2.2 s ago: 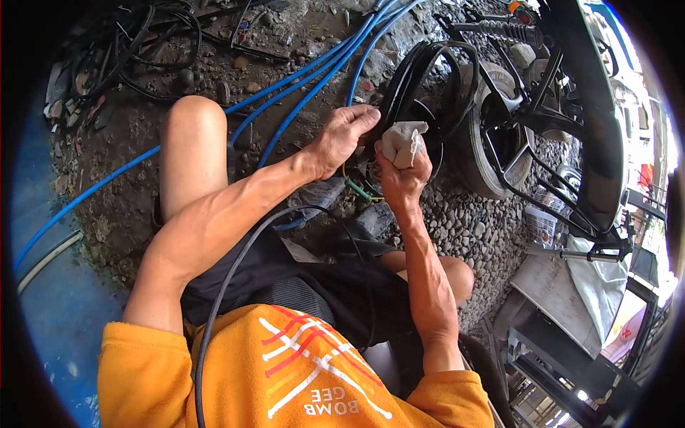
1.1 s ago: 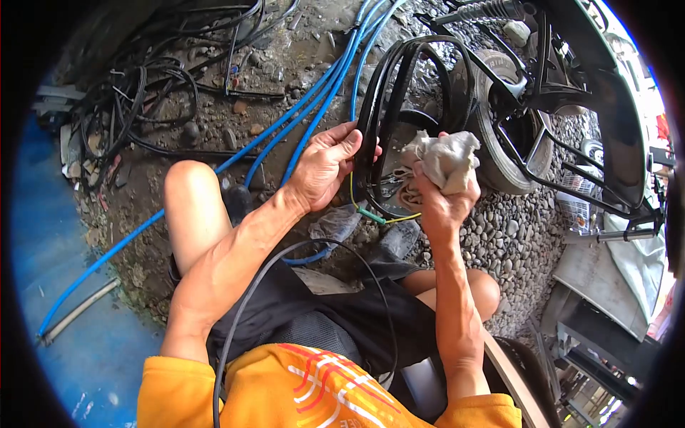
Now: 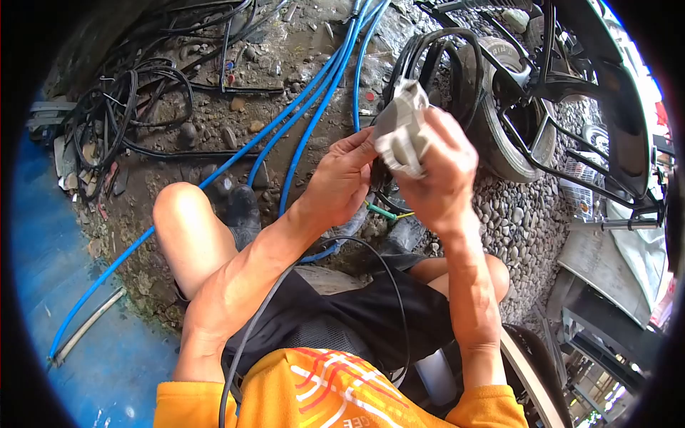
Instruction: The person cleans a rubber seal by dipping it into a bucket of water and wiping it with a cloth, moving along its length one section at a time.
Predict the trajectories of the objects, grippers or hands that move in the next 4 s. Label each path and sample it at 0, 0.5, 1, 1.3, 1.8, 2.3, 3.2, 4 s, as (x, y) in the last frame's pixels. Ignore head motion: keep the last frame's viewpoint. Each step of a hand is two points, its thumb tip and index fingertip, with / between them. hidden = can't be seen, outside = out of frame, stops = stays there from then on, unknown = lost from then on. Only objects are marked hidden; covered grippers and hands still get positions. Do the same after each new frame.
black rubber seal: (407, 66) (378, 90) (387, 91) (385, 86) (383, 78) (377, 80) (379, 87) (403, 78)
beige cloth: (404, 131) (360, 193) (371, 191) (379, 173) (373, 159) (366, 167) (369, 186) (359, 169)
left hand: (373, 134)/(390, 133) (357, 122)/(365, 128) (376, 143)/(381, 142) (374, 135)/(380, 141) (375, 145)/(382, 143) (372, 135)/(376, 133) (364, 119)/(368, 125) (377, 126)/(382, 128)
right hand: (396, 160)/(402, 135) (362, 203)/(366, 177) (365, 202)/(378, 175) (370, 183)/(379, 163) (368, 165)/(384, 138) (361, 172)/(374, 152) (371, 184)/(380, 174) (365, 178)/(376, 157)

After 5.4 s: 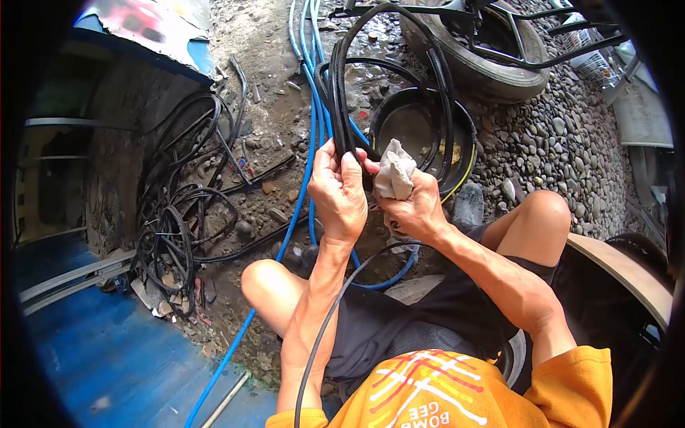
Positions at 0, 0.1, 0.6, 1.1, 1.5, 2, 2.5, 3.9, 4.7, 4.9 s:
black rubber seal: (340, 96) (340, 98) (347, 105) (360, 102) (375, 112) (380, 122) (380, 109) (344, 127) (356, 120) (344, 120)
beige cloth: (394, 172) (393, 174) (400, 164) (417, 156) (431, 152) (433, 151) (434, 145) (395, 153) (395, 190) (394, 193)
left hand: (350, 153)/(348, 138) (349, 154)/(348, 141) (355, 159)/(353, 143) (358, 161)/(359, 154) (380, 161)/(377, 142) (387, 167)/(389, 149) (395, 169)/(398, 155) (349, 145)/(376, 130) (353, 148)/(389, 137) (342, 149)/(376, 151)
right hand: (381, 197)/(372, 168) (381, 195)/(370, 167) (386, 187)/(382, 175) (392, 180)/(392, 162) (404, 167)/(409, 160) (403, 162)/(408, 154) (407, 156)/(415, 155) (386, 173)/(379, 165) (383, 197)/(381, 188) (396, 198)/(395, 183)

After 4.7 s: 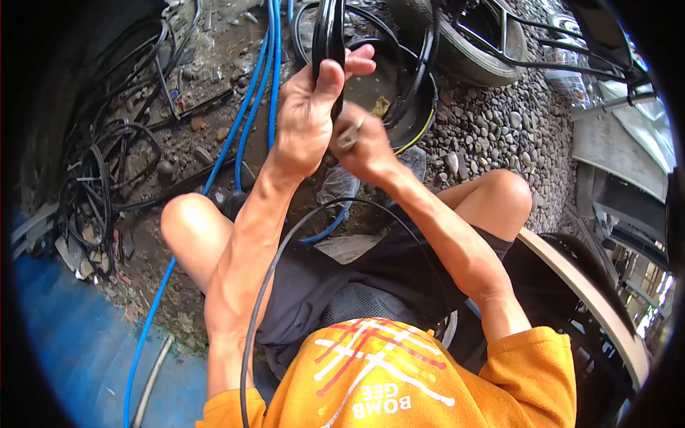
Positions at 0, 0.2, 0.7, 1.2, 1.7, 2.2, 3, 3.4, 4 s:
black rubber seal: (330, 43) (310, 44) (301, 38) (304, 32) (296, 36) (317, 36) (318, 41) (309, 46) (289, 46)
beige cloth: (349, 134) (341, 139) (342, 147) (337, 137) (328, 141) (328, 152) (341, 146) (348, 117) (348, 131)
left hand: (328, 63)/(369, 66) (309, 65)/(347, 79) (306, 57)/(332, 81) (301, 54)/(327, 86) (300, 60)/(300, 67) (324, 69)/(320, 66) (320, 71)/(309, 59) (316, 76)/(300, 64) (284, 74)/(271, 72)
right hand: (333, 140)/(333, 129) (343, 145)/(346, 128) (342, 148)/(347, 137) (328, 144)/(342, 132) (322, 154)/(334, 136) (342, 152)/(340, 143) (325, 164)/(320, 130) (355, 121)/(358, 109) (353, 142)/(356, 132)

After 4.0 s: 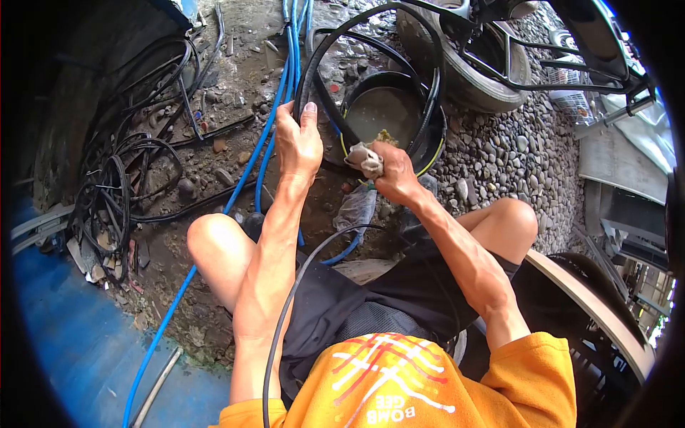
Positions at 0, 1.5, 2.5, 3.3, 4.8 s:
black rubber seal: (312, 80) (361, 68) (330, 68) (268, 15) (257, 25)
beige cloth: (365, 160) (470, 110) (455, 101) (453, 98) (446, 103)
left hand: (308, 106)/(295, 103) (376, 131)/(360, 118) (326, 181)/(311, 149) (274, 200)/(259, 156) (298, 134)/(289, 115)
right hand: (370, 170)/(373, 161) (475, 94)/(482, 96) (456, 75)/(456, 69) (450, 80)/(445, 63) (443, 85)/(452, 88)

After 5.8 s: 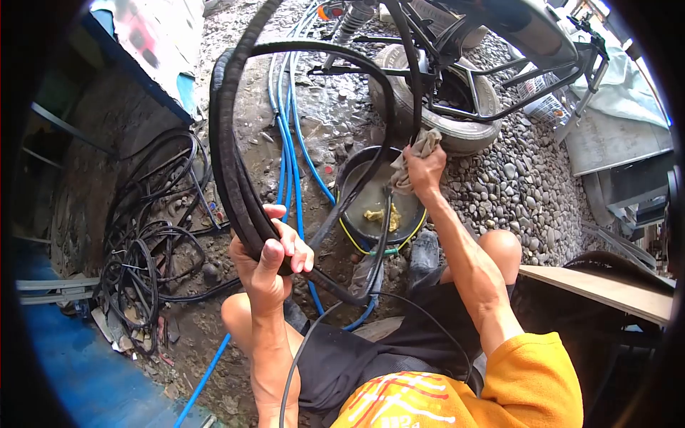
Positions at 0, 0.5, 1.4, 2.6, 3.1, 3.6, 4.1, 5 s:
black rubber seal: (228, 150) (234, 192) (314, 212) (389, 191) (415, 244) (427, 206) (417, 164) (402, 156)
beige cloth: (414, 158) (430, 134) (401, 163) (465, 136) (475, 162) (462, 161) hidden hidden
left hand: (272, 247)/(279, 207) (251, 199)/(259, 186) (228, 199)/(235, 197) (286, 199)/(297, 201) (351, 227)/(365, 228) (358, 201)/(377, 196) (377, 162)/(391, 162) (320, 197)/(296, 171)
right hand: (409, 145)/(417, 148) (424, 134)/(429, 126) (404, 186)/(392, 164) (479, 154)/(472, 131) (493, 174)/(490, 158) (479, 174)/(474, 154) (459, 159)/(451, 143) (448, 154)/(435, 136)

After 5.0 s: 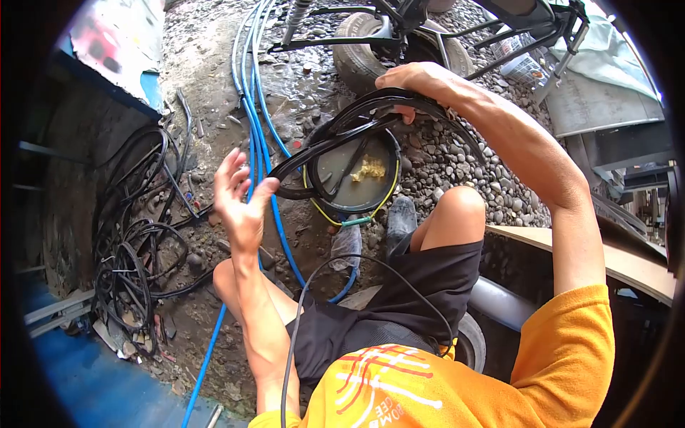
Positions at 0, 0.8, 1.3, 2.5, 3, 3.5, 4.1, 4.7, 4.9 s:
black rubber seal: (359, 123) (369, 144) (397, 185) (345, 124) (364, 145) (369, 143) (374, 139) (384, 147) (379, 156)
beige cloth: hidden (403, 111) (402, 120) (425, 119) (434, 130) (436, 138) (433, 141) (429, 157) (419, 157)
left hand: (273, 175)/(247, 152) (337, 192)/(339, 151) (363, 198)/(371, 179) (313, 139)/(299, 134) (339, 160)/(327, 146) (334, 155)/(322, 143) (342, 141)/(330, 129) (357, 174)/(354, 167) (357, 181)/(355, 172)
right hand: (407, 117)/(392, 100) (410, 104)/(409, 101) (425, 128)/(416, 115) (420, 100)/(422, 95) (428, 110)/(430, 104) (435, 110)/(434, 110) (422, 139)/(424, 134) (417, 146)/(420, 137) (410, 141)/(406, 134)

